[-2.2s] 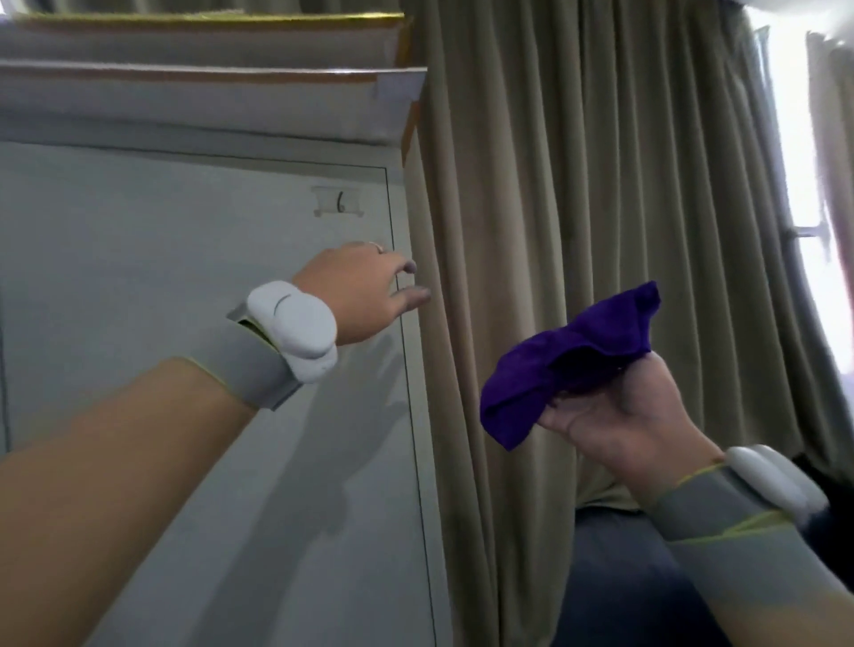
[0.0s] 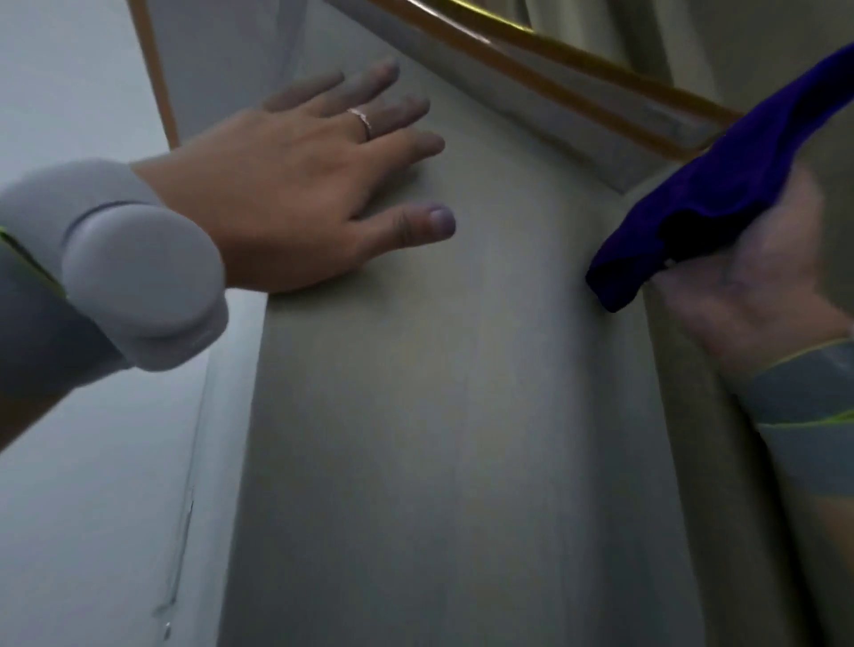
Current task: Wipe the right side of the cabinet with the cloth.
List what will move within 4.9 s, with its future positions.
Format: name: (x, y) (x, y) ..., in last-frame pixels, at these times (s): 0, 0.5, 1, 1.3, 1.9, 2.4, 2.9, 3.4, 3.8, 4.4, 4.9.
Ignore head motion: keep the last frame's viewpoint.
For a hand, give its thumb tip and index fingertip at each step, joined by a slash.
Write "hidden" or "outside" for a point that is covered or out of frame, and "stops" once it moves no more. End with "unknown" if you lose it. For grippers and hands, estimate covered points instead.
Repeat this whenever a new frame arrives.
purple cloth: (714, 187) (531, 260) (552, 296) (611, 322) (477, 292) (486, 296) (493, 297) (546, 321) (582, 334) (474, 354) (615, 407)
left hand: (452, 204)/(441, 124) (417, 411)/(369, 199) (460, 438)/(388, 222) (479, 456)/(397, 227) (459, 464)/(388, 226) (465, 411)/(386, 218) (458, 412)/(381, 220) (462, 422)/(419, 250) (464, 432)/(442, 263) (400, 542)/(421, 269) (399, 615)/(418, 307)
right hand: outside/(853, 42) (491, 231)/(547, 193) (508, 294)/(555, 234) (585, 314)/(628, 276) (418, 298)/(484, 211) (424, 301)/(489, 213) (432, 305)/(491, 214) (504, 329)/(537, 244) (540, 342)/(572, 264) (390, 392)/(449, 261) (576, 426)/(597, 329)

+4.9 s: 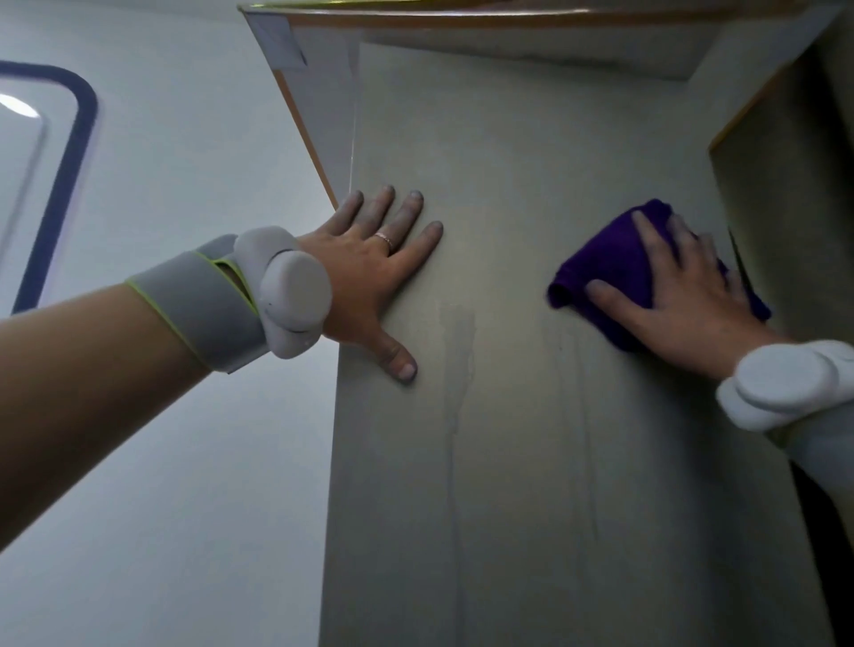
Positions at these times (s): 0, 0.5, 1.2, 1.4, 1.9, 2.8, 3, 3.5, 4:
purple cloth: (643, 273) (480, 289) (669, 321) (645, 322) (493, 360) (478, 430) (529, 447) (692, 521) (508, 525)
left hand: (422, 375)/(439, 215) (421, 390)/(432, 215) (414, 460)/(433, 273) (419, 458)/(434, 270) (412, 496)/(432, 293) (407, 577)/(422, 346) (405, 592)/(425, 361) (388, 635)/(420, 405) outside/(427, 411)
right hand: (587, 287)/(632, 213) (415, 328)/(450, 228) (621, 338)/(671, 254) (579, 334)/(636, 252) (429, 405)/(468, 294) (405, 490)/(447, 363) (463, 501)/(504, 374) (616, 560)/(665, 430) (441, 604)/(477, 455)

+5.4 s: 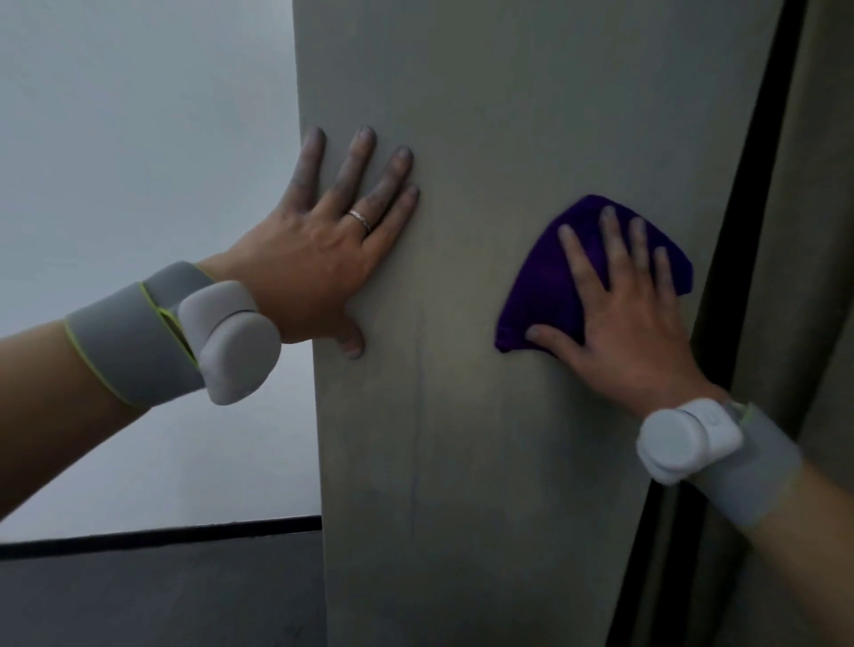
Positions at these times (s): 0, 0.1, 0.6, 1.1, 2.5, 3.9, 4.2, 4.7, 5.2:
purple cloth: (584, 276) (581, 275) (445, 288) (511, 223) (469, 94) (584, 158) (596, 237) (511, 453) (389, 388)
left hand: (356, 348)/(404, 170) (353, 352)/(404, 178) (359, 365)/(395, 205) (366, 330)/(393, 185) (376, 57)/outside (510, 164)/(604, 53) (532, 246)/(618, 166) (474, 363)/(565, 316) (403, 337)/(464, 304)
right hand: (523, 324)/(567, 221) (520, 326)/(565, 224) (388, 354)/(410, 248) (443, 266)/(500, 162) (433, 66)/(547, 30) (532, 136)/(635, 98) (540, 221)/(641, 197) (494, 432)/(568, 444) (364, 358)/(453, 356)

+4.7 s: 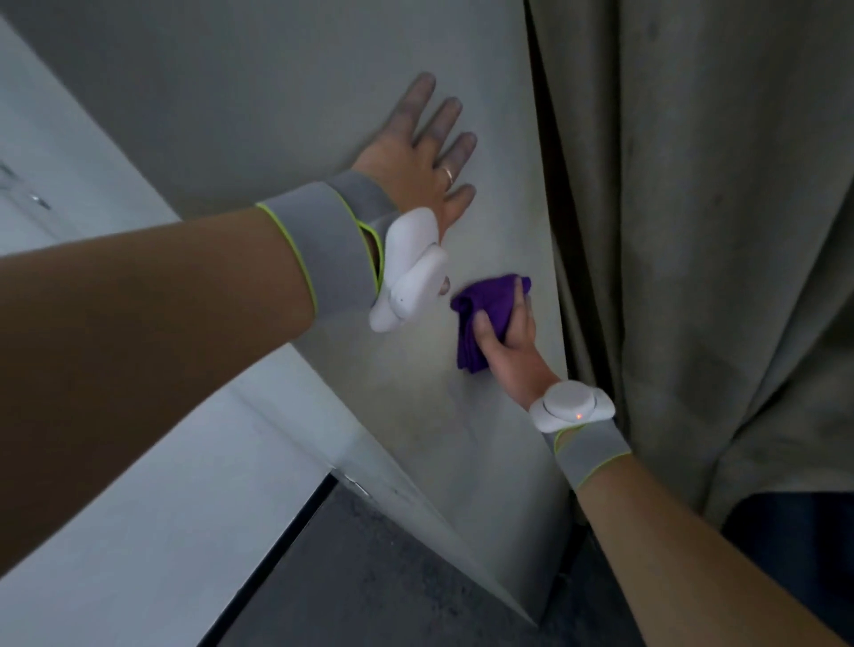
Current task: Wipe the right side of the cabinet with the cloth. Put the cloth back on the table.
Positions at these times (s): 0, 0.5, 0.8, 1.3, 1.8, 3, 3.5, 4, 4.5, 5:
purple cloth: (488, 317) (407, 352) (430, 388) (483, 423) (519, 439) (486, 194) outside hidden hidden hidden
left hand: (450, 273)/(484, 180) (404, 299)/(415, 228) (421, 331)/(430, 240) (493, 379)/(499, 326) (528, 385)/(529, 335) (496, 132)/(490, 40) outside unknown
right hand: (471, 314)/(515, 279) (368, 349)/(434, 281) (407, 383)/(464, 337) (467, 420)/(505, 388) (514, 431)/(530, 422) (446, 176)/(503, 131) outside unknown

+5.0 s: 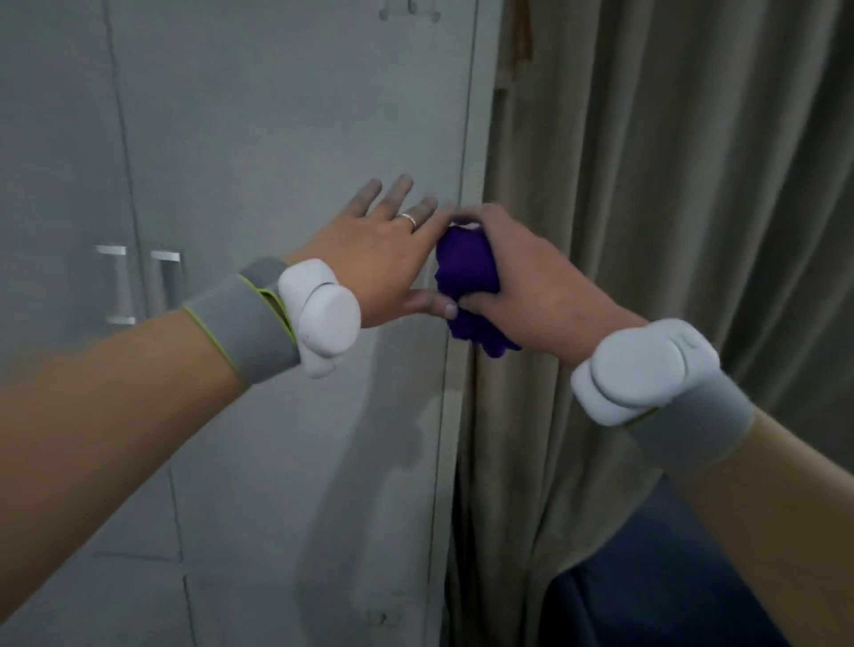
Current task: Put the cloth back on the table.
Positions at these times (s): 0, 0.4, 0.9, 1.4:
purple cloth: (471, 287) (826, 456) hidden hidden
left hand: (462, 308)/(448, 206) (813, 460)/(783, 390) unknown
right hand: (455, 301)/(450, 217) (814, 470)/(822, 339) unknown

